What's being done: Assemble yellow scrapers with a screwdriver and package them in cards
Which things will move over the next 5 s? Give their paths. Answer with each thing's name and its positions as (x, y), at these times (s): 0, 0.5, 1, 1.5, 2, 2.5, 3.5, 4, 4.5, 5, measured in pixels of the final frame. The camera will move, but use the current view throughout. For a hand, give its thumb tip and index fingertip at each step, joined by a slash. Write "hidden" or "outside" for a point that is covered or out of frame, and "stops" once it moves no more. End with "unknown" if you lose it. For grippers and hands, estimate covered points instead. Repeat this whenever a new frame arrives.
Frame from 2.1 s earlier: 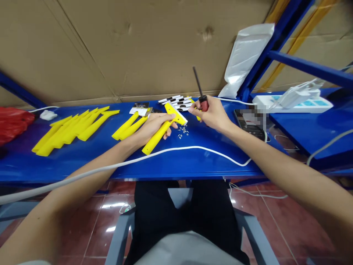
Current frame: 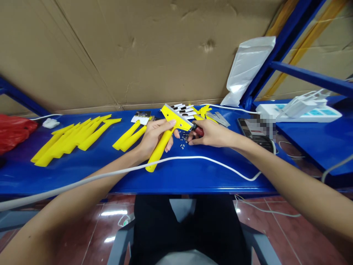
yellow scraper with metal blade: (167, 134) (170, 138) (173, 147) (173, 148) (172, 147) (181, 135) (173, 127) (163, 126) (160, 129) (165, 131)
red and black screwdriver: (196, 130) (201, 117) (209, 111) (200, 118) (198, 121) (203, 116) (206, 114) (205, 113) (199, 119) (196, 122)
left hand: (177, 120)/(176, 134) (182, 126)/(181, 139) (190, 138)/(185, 149) (190, 140)/(186, 150) (189, 137)/(186, 149) (186, 140)/(181, 125) (178, 131)/(183, 122) (168, 120)/(165, 109) (165, 122)/(163, 111) (170, 125)/(168, 115)
right hand: (190, 143)/(191, 137) (189, 128)/(198, 125) (186, 121)/(205, 119) (180, 131)/(195, 126) (180, 129)/(194, 128) (183, 126)/(197, 125) (189, 117)/(200, 119) (192, 122)/(201, 118) (192, 127)/(196, 125) (192, 129)/(195, 126)

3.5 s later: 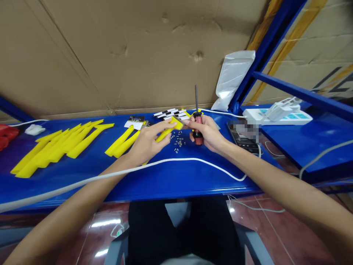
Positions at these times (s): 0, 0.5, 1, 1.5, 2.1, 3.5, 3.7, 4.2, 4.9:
yellow scraper with metal blade: (167, 132) (157, 132) (154, 134) (159, 136) (160, 138) (162, 139) stops
red and black screwdriver: (198, 119) (196, 118) (191, 124) (189, 126) (192, 124) (210, 112) (202, 117) (193, 125) (193, 121)
left hand: (172, 136)/(176, 127) (162, 126)/(158, 115) (158, 128)/(157, 117) (164, 130)/(162, 121) (168, 130)/(166, 123) (169, 130)/(167, 125) (169, 131)/(167, 125) (170, 131)/(167, 127) (170, 131)/(168, 129)
right hand: (182, 122)/(193, 124) (185, 127)/(193, 123) (185, 131)/(188, 129) (185, 133)/(188, 131) (188, 132)/(192, 131) (189, 115)/(202, 119) (186, 120)/(197, 124) (180, 131)/(186, 132) (176, 130)/(190, 130)

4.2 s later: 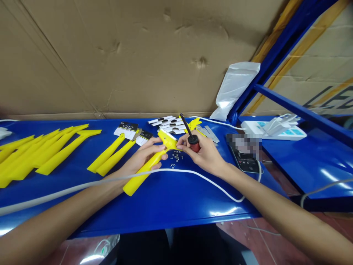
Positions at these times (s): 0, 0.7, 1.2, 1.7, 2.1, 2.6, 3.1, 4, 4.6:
yellow scraper with metal blade: (158, 156) (158, 157) (154, 152) (150, 152) (151, 154) (151, 154) (156, 154) (161, 163) (161, 165)
red and black screwdriver: (193, 141) (194, 137) (197, 134) (187, 137) (186, 138) (187, 141) (206, 128) (192, 142) (193, 143)
left hand: (167, 146)/(164, 139) (168, 147)/(165, 142) (161, 142)/(158, 134) (157, 140)/(156, 133) (159, 144)/(157, 135) (159, 144)/(156, 136) (166, 145)/(162, 139) (174, 154)/(171, 148) (175, 156)/(172, 150)
right hand: (178, 146)/(185, 147) (175, 146)/(190, 145) (181, 134)/(189, 140) (180, 144)/(187, 142) (179, 146)/(183, 142) (180, 146)/(184, 143) (189, 132)/(198, 134) (178, 147)/(185, 148) (177, 149)/(185, 149)

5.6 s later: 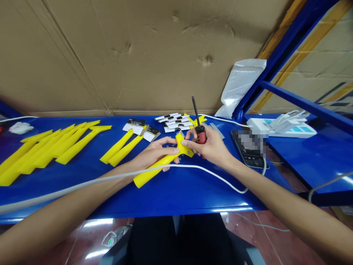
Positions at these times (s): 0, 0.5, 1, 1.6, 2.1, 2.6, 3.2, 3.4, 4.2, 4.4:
yellow scraper with metal blade: (168, 158) (168, 159) (160, 144) (154, 137) stops
red and black screwdriver: (200, 132) (199, 133) (208, 130) (205, 115) (216, 106) (214, 114) (209, 118) (208, 119) (205, 118) (204, 118)
left hand: (183, 150)/(178, 144) (183, 150)/(178, 144) (167, 134)/(164, 127) (163, 127)/(159, 123) (167, 129)/(161, 126) (166, 131)/(161, 126) (166, 131)/(161, 126) (166, 130)/(161, 126) stops
right hand: (179, 143)/(194, 140) (180, 144)/(195, 139) (200, 123)/(207, 122) (199, 119)/(198, 118) (224, 104)/(236, 93) (220, 111)/(234, 88) (214, 114)/(224, 97) (212, 116)/(222, 100) (205, 127)/(224, 91) (205, 128)/(221, 96)

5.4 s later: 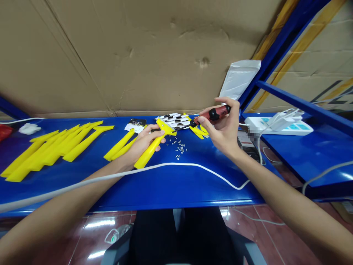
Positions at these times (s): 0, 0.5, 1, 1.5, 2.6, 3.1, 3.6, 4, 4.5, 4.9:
right hand: (199, 123)/(215, 101) (199, 125)/(215, 103) (200, 126)/(216, 103) (198, 126)/(213, 102) (198, 128)/(215, 105) (199, 125)/(217, 106) (199, 126)/(215, 105) (199, 125)/(214, 107) (199, 126)/(212, 106) (198, 125)/(211, 108)

